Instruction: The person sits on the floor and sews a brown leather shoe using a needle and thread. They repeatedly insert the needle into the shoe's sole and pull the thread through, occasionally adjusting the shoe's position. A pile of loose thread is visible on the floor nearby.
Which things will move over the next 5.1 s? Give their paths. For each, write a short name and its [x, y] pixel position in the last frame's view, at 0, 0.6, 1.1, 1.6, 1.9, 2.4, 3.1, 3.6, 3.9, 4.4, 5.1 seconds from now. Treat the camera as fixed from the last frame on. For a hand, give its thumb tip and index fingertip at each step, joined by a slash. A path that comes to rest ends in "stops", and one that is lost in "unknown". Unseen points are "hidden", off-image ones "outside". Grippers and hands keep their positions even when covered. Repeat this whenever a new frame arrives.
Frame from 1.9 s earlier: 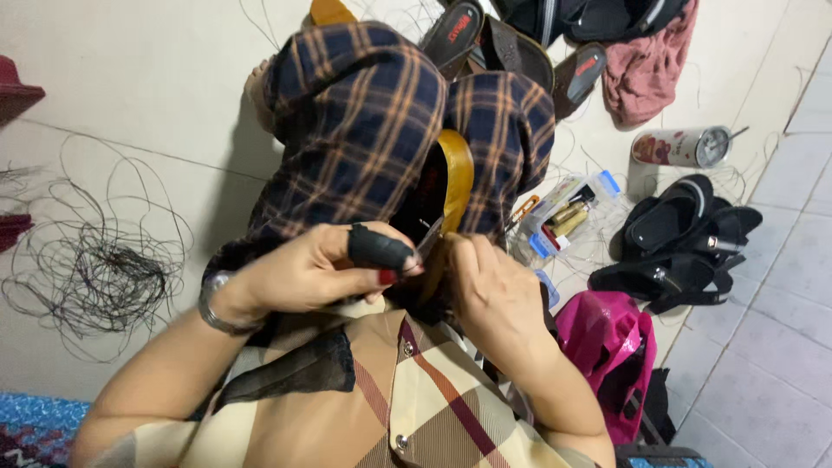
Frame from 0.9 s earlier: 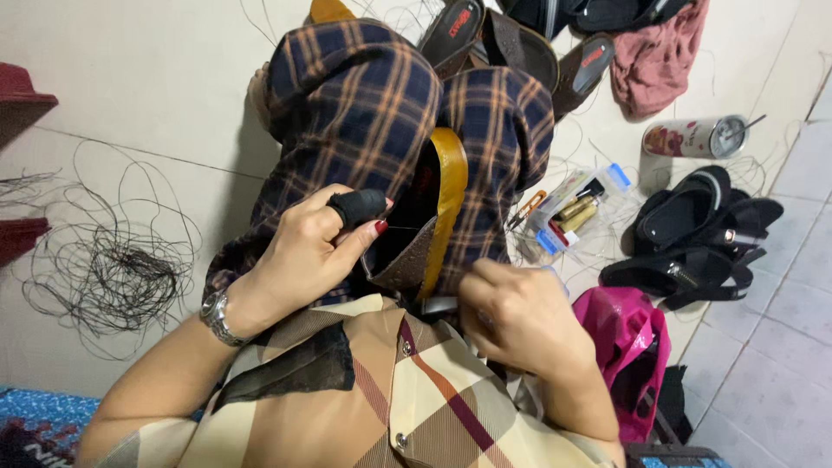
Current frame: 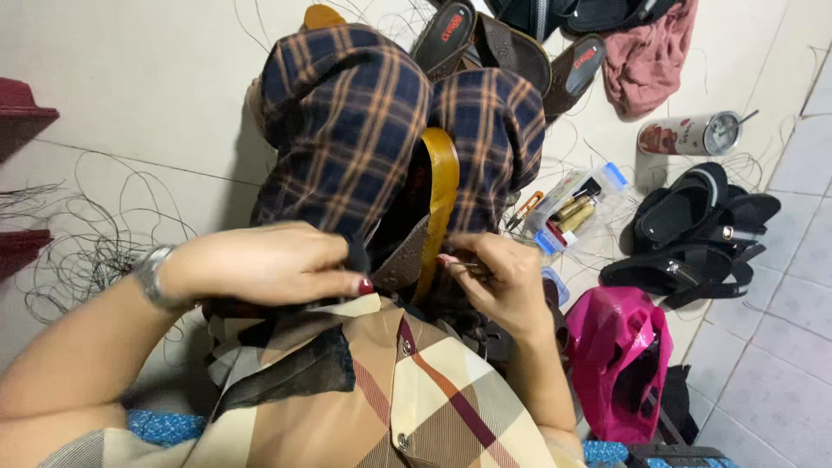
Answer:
brown leather sandal with yellow sole: [419, 218] [419, 218] [421, 210] [418, 210] [416, 213] [416, 216] [416, 216] [416, 216] [416, 216] [416, 216] [425, 200]
sewing awl needle with wooden handle: [468, 265] [453, 240] [463, 239] [446, 237] [444, 235] [523, 278] [485, 259] [465, 249] [497, 235] [456, 242] [477, 255]
black stitching thread: [298, 177] [342, 170] hidden hidden hidden hidden hidden hidden [445, 226] [400, 218] hidden
left hand: [367, 282]/[319, 282] [320, 161]/[278, 183] [421, 278]/[376, 259] [408, 270]/[376, 265] [376, 265]/[404, 242] [385, 243]/[353, 266] [284, 183]/[275, 165] [355, 246]/[353, 241] [393, 263]/[359, 264] [378, 190]/[323, 149] [422, 264]/[386, 263]
right hand: [442, 274]/[447, 247] [473, 263]/[452, 233] [482, 269]/[442, 233] [448, 254]/[442, 236] [466, 259]/[464, 258] [555, 331]/[519, 265] [698, 256]/[701, 237] [456, 251]/[462, 224] [455, 229]/[464, 232] [471, 259]/[445, 232] [454, 271]/[431, 228]

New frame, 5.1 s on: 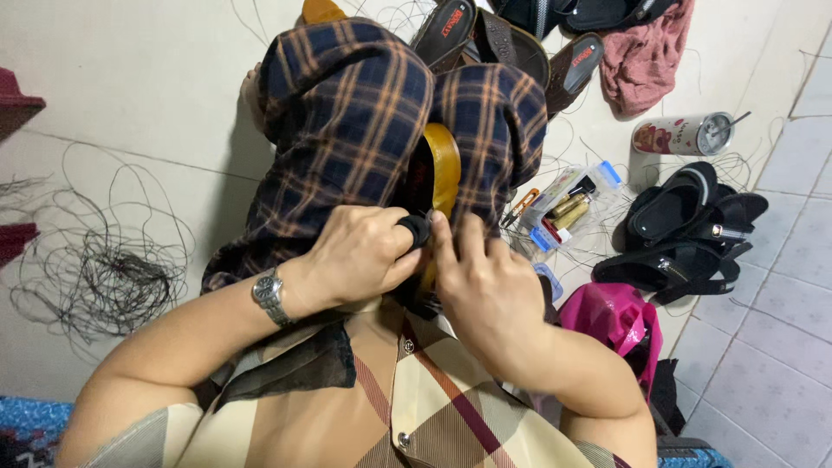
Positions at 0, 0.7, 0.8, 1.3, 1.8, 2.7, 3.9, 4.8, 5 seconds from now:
brown leather sandal with yellow sole: [432, 195] [428, 216] stops
sewing awl needle with wooden handle: [483, 252] [504, 265] [507, 267] [463, 283] [464, 265] [466, 232] [448, 222] [512, 256] [519, 275]
black stitching thread: hidden hidden hidden [403, 217] [341, 178] hidden [413, 212] stops
left hand: [427, 260]/[391, 258] [402, 238]/[394, 236] [395, 230]/[390, 224] [377, 227]/[356, 236] [256, 154]/[232, 140] [383, 150]/[343, 185] [391, 246]/[366, 244] [400, 230]/[392, 196] [399, 225]/[384, 216]
right hand: [460, 267]/[437, 224] [496, 276]/[479, 242] [516, 297]/[507, 258] [485, 289]/[476, 281] [771, 309]/[747, 272] [454, 239]/[449, 225] [466, 251]/[470, 244] [477, 277]/[475, 275] [493, 296]/[487, 295]

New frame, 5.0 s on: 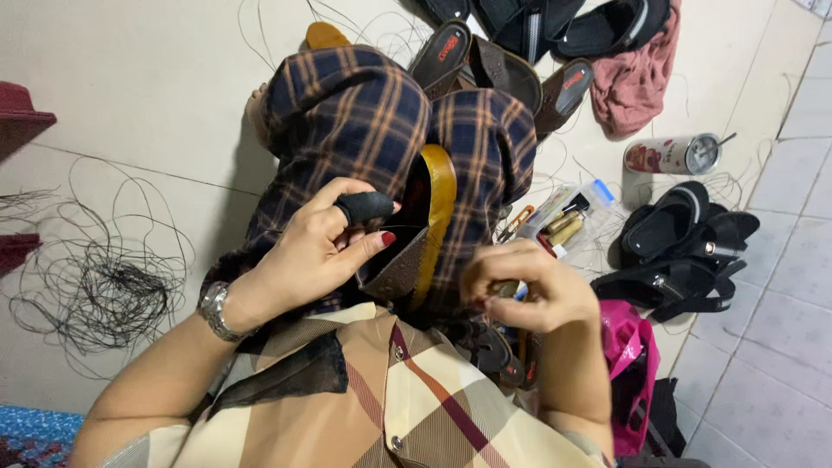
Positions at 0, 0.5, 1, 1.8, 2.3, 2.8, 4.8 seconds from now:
brown leather sandal with yellow sole: [416, 229] [416, 229] [416, 229] [416, 229] [424, 220] [423, 213] [410, 238]
sewing awl needle with wooden handle: [507, 289] [478, 259] [475, 258] [469, 255] [469, 246] hidden [791, 332]
black stitching thread: [408, 227] [405, 231] [211, 151] hidden hidden hidden [328, 196]
left hand: [393, 238]/[378, 230] [381, 244]/[368, 251] [135, 140]/[94, 95] [406, 179]/[405, 189] [421, 276]/[382, 261] [401, 269]/[371, 267] [239, 181]/[237, 143]
right hand: [482, 309]/[477, 308] [483, 270]/[467, 250] unknown

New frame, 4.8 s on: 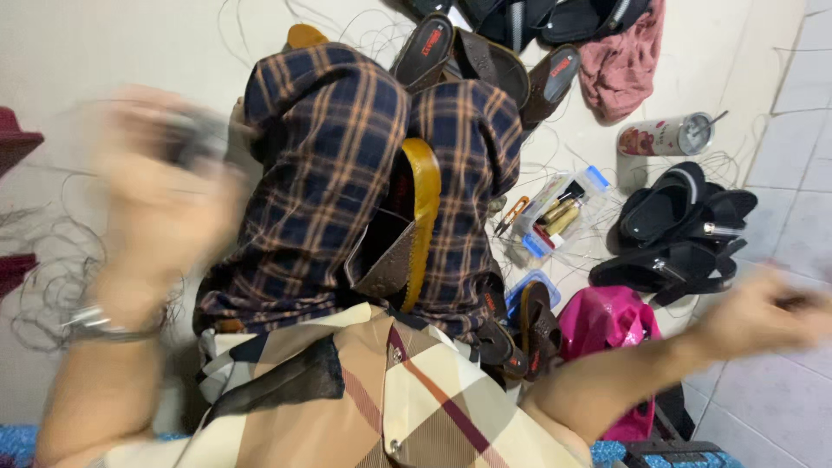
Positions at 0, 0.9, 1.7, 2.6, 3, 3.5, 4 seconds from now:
brown leather sandal with yellow sole: [400, 227] [418, 204] [407, 195] [414, 191] [424, 184] [421, 187] [412, 200]
sewing awl needle with wooden handle: [793, 302] hidden hidden [452, 223] [460, 230] [432, 214] [432, 221]
left hand: [223, 179]/[216, 140] [351, 224]/[321, 227] [360, 261]/[329, 238] [409, 247]/[361, 245] [417, 245]/[387, 252] [396, 256]/[366, 252] [375, 220]/[368, 225]
right hand: [730, 246]/[769, 233] [445, 189]/[468, 139] [428, 181]/[454, 135] [465, 250]/[424, 217] [468, 258]/[427, 213] [438, 242]/[432, 217] [440, 240]/[437, 224]

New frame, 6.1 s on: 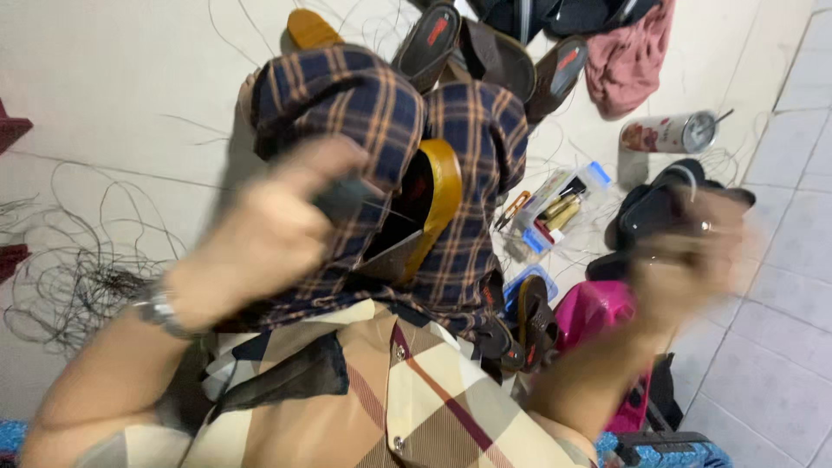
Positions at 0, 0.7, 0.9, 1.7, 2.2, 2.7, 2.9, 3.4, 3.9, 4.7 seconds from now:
brown leather sandal with yellow sole: [416, 214] [416, 214] [424, 205] [426, 193] [426, 193] [432, 204] [432, 196] [428, 194] [428, 190] [418, 183]
sewing awl needle with wooden handle: hidden [471, 261] [479, 231] [444, 340] [462, 236] [453, 237] [448, 228] [442, 237] [436, 233] [486, 270]
black stitching thread: [390, 212] [404, 213] [407, 213] [350, 220] [351, 214] [378, 222] [378, 222] [390, 217] hidden hidden
left hand: [308, 221]/[318, 211] [399, 180]/[378, 213] [397, 279]/[358, 276] [230, 217]/[254, 235] [287, 129]/[219, 123] [446, 212]/[435, 166] [448, 206]/[438, 155] [381, 258]/[341, 259] [402, 239]/[376, 241] [415, 232]/[403, 225]
right hand: [705, 238]/[692, 214] [435, 252]/[436, 257] [436, 229]/[462, 196] [464, 373]/[419, 352] [466, 261]/[442, 222] [464, 265]/[441, 221] [445, 254]/[428, 217] [450, 261]/[452, 252] [443, 248]/[438, 232] [470, 282]/[469, 280]

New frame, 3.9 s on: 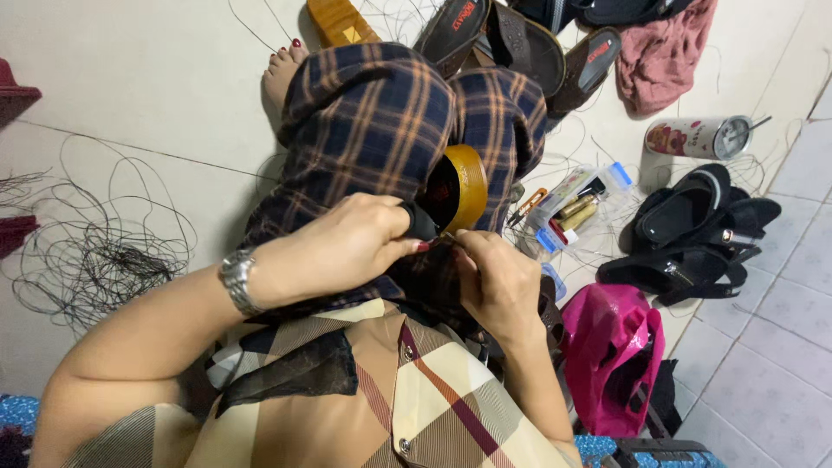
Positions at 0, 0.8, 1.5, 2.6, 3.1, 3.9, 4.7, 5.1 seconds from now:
sewing awl needle with wooden handle: [455, 242] [504, 282] [695, 343] [469, 246] [454, 234] [508, 297] [436, 274] [712, 337]
black stitching thread: hidden hidden [226, 159] [416, 222] [421, 224] hidden hidden [248, 131]
left hand: [420, 247]/[392, 247] [435, 243]/[421, 232] [69, 92]/[27, 55] [394, 284]/[365, 280] [399, 280]/[366, 276] [414, 251]/[385, 263] [398, 293]/[364, 281] [134, 87]/[59, 81]
right hand: [461, 257]/[457, 241] [486, 293]/[485, 291] [750, 339]/[758, 331] [483, 274]/[455, 240] [468, 268]/[467, 247] [516, 328]/[515, 284] [425, 281]/[415, 260] [781, 358]/[768, 343]

